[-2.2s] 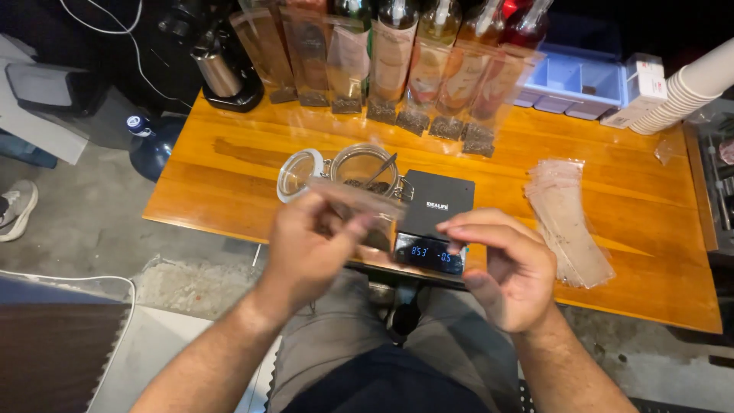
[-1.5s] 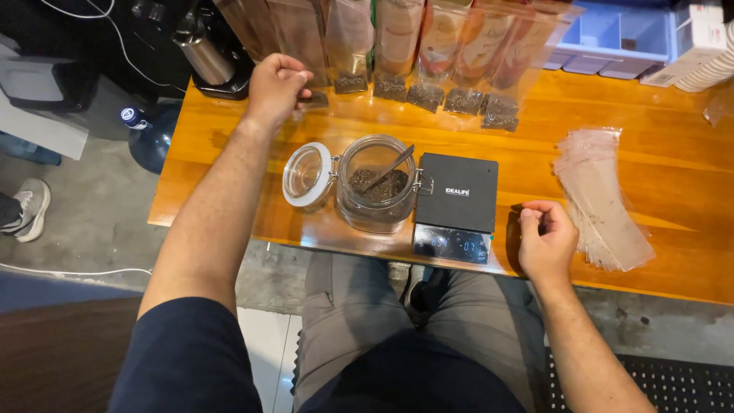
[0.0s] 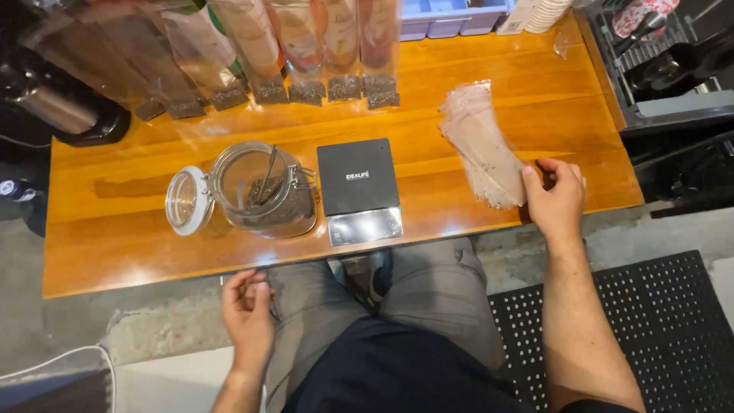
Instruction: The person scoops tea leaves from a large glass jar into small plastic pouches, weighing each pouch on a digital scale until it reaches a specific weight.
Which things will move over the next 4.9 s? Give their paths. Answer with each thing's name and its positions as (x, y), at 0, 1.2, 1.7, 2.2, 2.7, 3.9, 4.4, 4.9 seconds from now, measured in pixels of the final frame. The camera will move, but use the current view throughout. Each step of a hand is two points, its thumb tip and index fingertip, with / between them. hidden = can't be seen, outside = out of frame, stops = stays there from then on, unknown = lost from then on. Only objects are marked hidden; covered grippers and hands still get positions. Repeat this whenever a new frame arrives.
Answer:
clear plastic zip pouch: (487, 149) (371, 295) (306, 273) (294, 265) (291, 260) stops
long metal spoon: (268, 172) (268, 172) (268, 172) (263, 172) (245, 186) (250, 175) (251, 172) (264, 159)
left hand: (262, 285)/(251, 274) (353, 265)/(365, 264) (318, 283)/(314, 286) (301, 287)/(296, 278) (297, 279)/(296, 275) (288, 278)/(300, 274) (298, 275)/(293, 270) (298, 273)/(293, 270)
right hand: (528, 170)/(540, 164) (389, 305)/(394, 301) (363, 280)/(353, 254) (269, 154)/(291, 155) (246, 178)/(248, 175) (242, 160)/(261, 159) (253, 160)/(253, 154) (262, 123)/(279, 135)

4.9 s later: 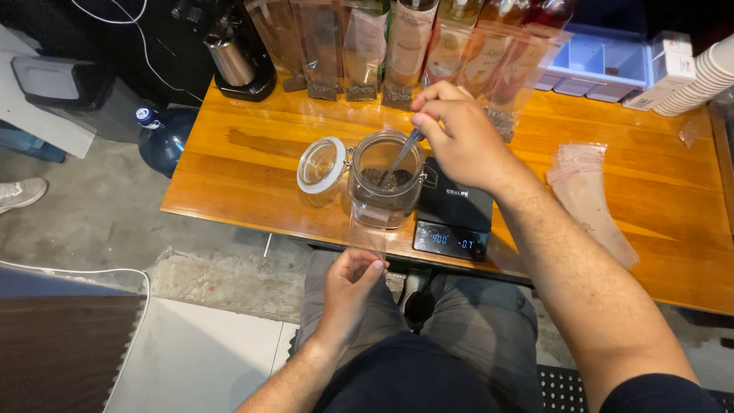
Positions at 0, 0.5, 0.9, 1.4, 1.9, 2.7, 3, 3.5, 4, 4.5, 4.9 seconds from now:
clear plastic zip pouch: (368, 247) (371, 245) (374, 238) (378, 237) (387, 244) stops
long metal spoon: (405, 150) (435, 135) (440, 131) (456, 129) (443, 173) (434, 121) (400, 159) (421, 148) (448, 130) (454, 135) (424, 183)
left hand: (383, 262)/(378, 258) (389, 265)/(384, 260) (389, 266)/(386, 259) (395, 264)/(390, 257) (393, 268)/(399, 253) (378, 263)/(401, 242) (377, 261)/(400, 246) (384, 263)/(395, 248) stops
right hand: (414, 120)/(422, 134) (476, 91)/(476, 122) (483, 88)/(479, 117) (508, 75)/(501, 109) (481, 118)/(476, 141) (486, 80)/(482, 91) (398, 153)/(403, 152) (450, 108)/(446, 130) (493, 84)/(477, 99) (503, 79)/(483, 90) (464, 133)/(467, 158)

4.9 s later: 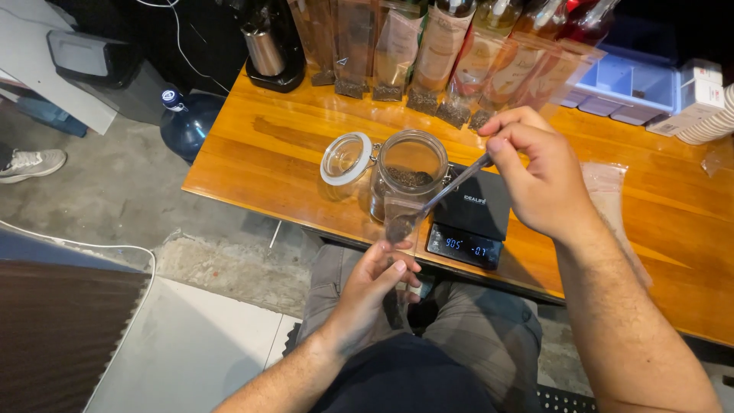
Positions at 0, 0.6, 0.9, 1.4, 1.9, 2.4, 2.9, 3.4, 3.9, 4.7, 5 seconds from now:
clear plastic zip pouch: (399, 248) (394, 245) (393, 245) (394, 245) (396, 245) (395, 247) (395, 249) (395, 248) (403, 256) (490, 260) (475, 252)
long metal spoon: (450, 187) (442, 137) (423, 169) (461, 147) (487, 135) (457, 178) (449, 188) (461, 160) (419, 176) stops
left hand: (404, 263)/(410, 249) (400, 263)/(406, 246) (398, 262)/(404, 245) (399, 262)/(405, 245) (402, 262)/(408, 245) (401, 260)/(407, 245) (401, 261)/(406, 246) (402, 261)/(409, 243) (381, 245)/(420, 241) (444, 266)/(501, 281) (478, 304)/(481, 288)
right hand: (495, 141)/(495, 166) (468, 108)/(475, 116) (424, 158)/(430, 170) (516, 104)/(512, 129) (551, 91)/(532, 106) (508, 132)/(510, 165) (493, 147)/(487, 169) (526, 117)/(508, 127) (473, 185)/(464, 175) (529, 258)/(526, 256) (506, 268)/(505, 253)

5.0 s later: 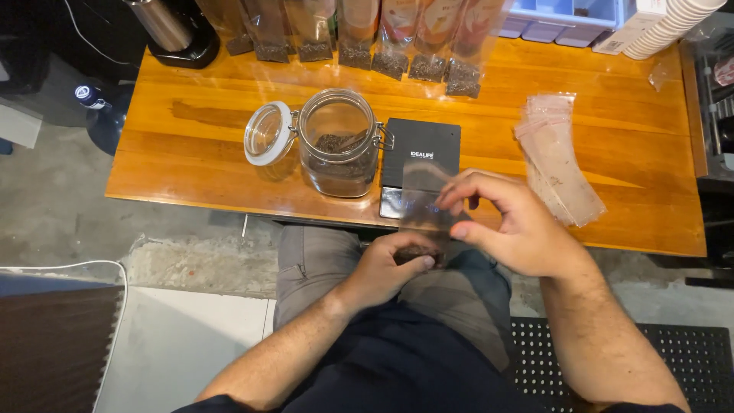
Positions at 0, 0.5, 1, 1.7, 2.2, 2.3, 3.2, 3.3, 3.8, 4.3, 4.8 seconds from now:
clear plastic zip pouch: (424, 212) (449, 153) (456, 143) (454, 145) (453, 143) (462, 129) (325, 216) (314, 208) stops
long metal spoon: (353, 140) (353, 140) (353, 140) (353, 140) (353, 140) (353, 140) (353, 141) (351, 140) (349, 136) (347, 135) (331, 132)
left hand: (437, 263)/(439, 246) (401, 271)/(414, 241) (388, 258)/(395, 234) (350, 228)/(354, 219) (347, 230)/(353, 219) (340, 228)/(347, 223) (336, 229)/(348, 229) (337, 232)/(341, 232) (331, 229)/(329, 231) stops
right hand: (445, 226)/(445, 210) (451, 169)/(447, 170) (486, 143)/(482, 154) (511, 153)/(497, 168) (486, 148)/(474, 135) (482, 144)/(473, 124) (371, 127)/(370, 119) (366, 130)/(363, 123) (358, 124)/(363, 110) (355, 121)/(360, 112) (325, 106)/(331, 117)

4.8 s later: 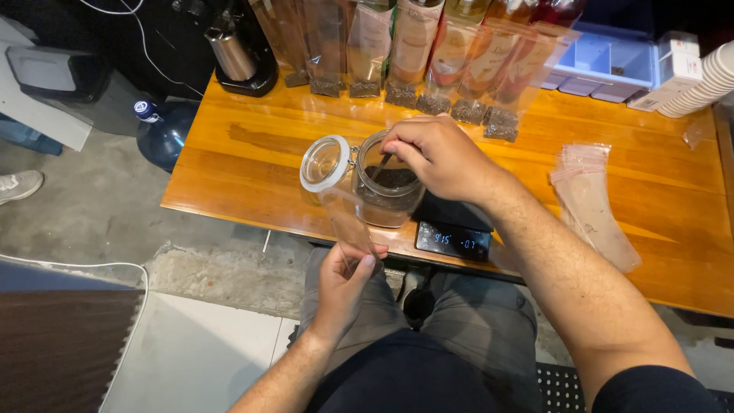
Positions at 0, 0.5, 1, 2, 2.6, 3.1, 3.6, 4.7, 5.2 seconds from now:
clear plastic zip pouch: (350, 229) (360, 229) (373, 226) (394, 231) (385, 231) (446, 221) (499, 164) (486, 177) (485, 178)
long metal spoon: (382, 164) (429, 142) (452, 128) (467, 146) (446, 134) (373, 153) stops
left hand: (373, 255)/(370, 258) (378, 258)/(372, 263) (393, 264)/(394, 253) (407, 273)/(410, 261) (388, 260)/(399, 254) (438, 270)/(448, 242) (415, 275)/(414, 284) (380, 273)/(380, 246) (380, 273)/(380, 246)
right hand: (385, 143)/(388, 153) (469, 92)/(452, 109) (509, 86)/(491, 101) (529, 88)/(511, 111) (506, 94)/(486, 107) (445, 231)/(450, 234) (506, 157)/(509, 172) (548, 194)/(540, 201) (529, 183)/(523, 166)

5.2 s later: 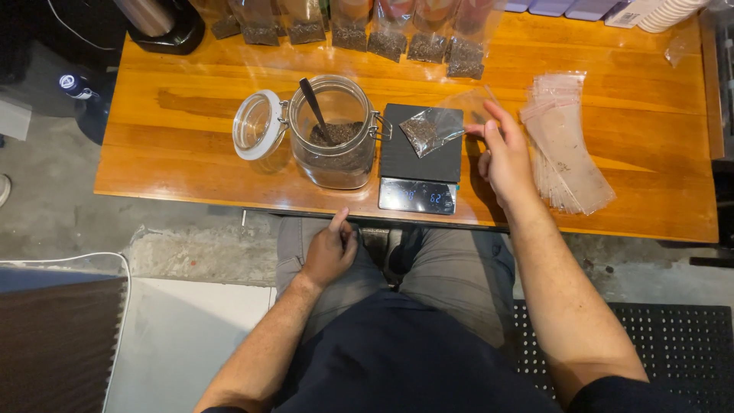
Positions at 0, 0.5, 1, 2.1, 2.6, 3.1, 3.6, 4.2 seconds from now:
clear plastic zip pouch: (447, 123) (450, 131) (450, 131) (438, 132) (479, 109) (421, 172) (212, 176) (214, 22)
left hand: (351, 236)/(346, 209) (352, 236)/(347, 208) (350, 237)/(345, 207) (350, 236)/(343, 206) (357, 243)/(352, 218) (410, 229)/(362, 162) (211, 130)/(198, 140) (218, 39)/(217, 38)
right hand: (495, 124)/(489, 105) (479, 147)/(475, 131) (509, 157)/(497, 166) (468, 152)/(486, 118) (503, 129)/(505, 101) (460, 184)/(431, 187) (504, 131)/(494, 121) (493, 160)/(485, 155)

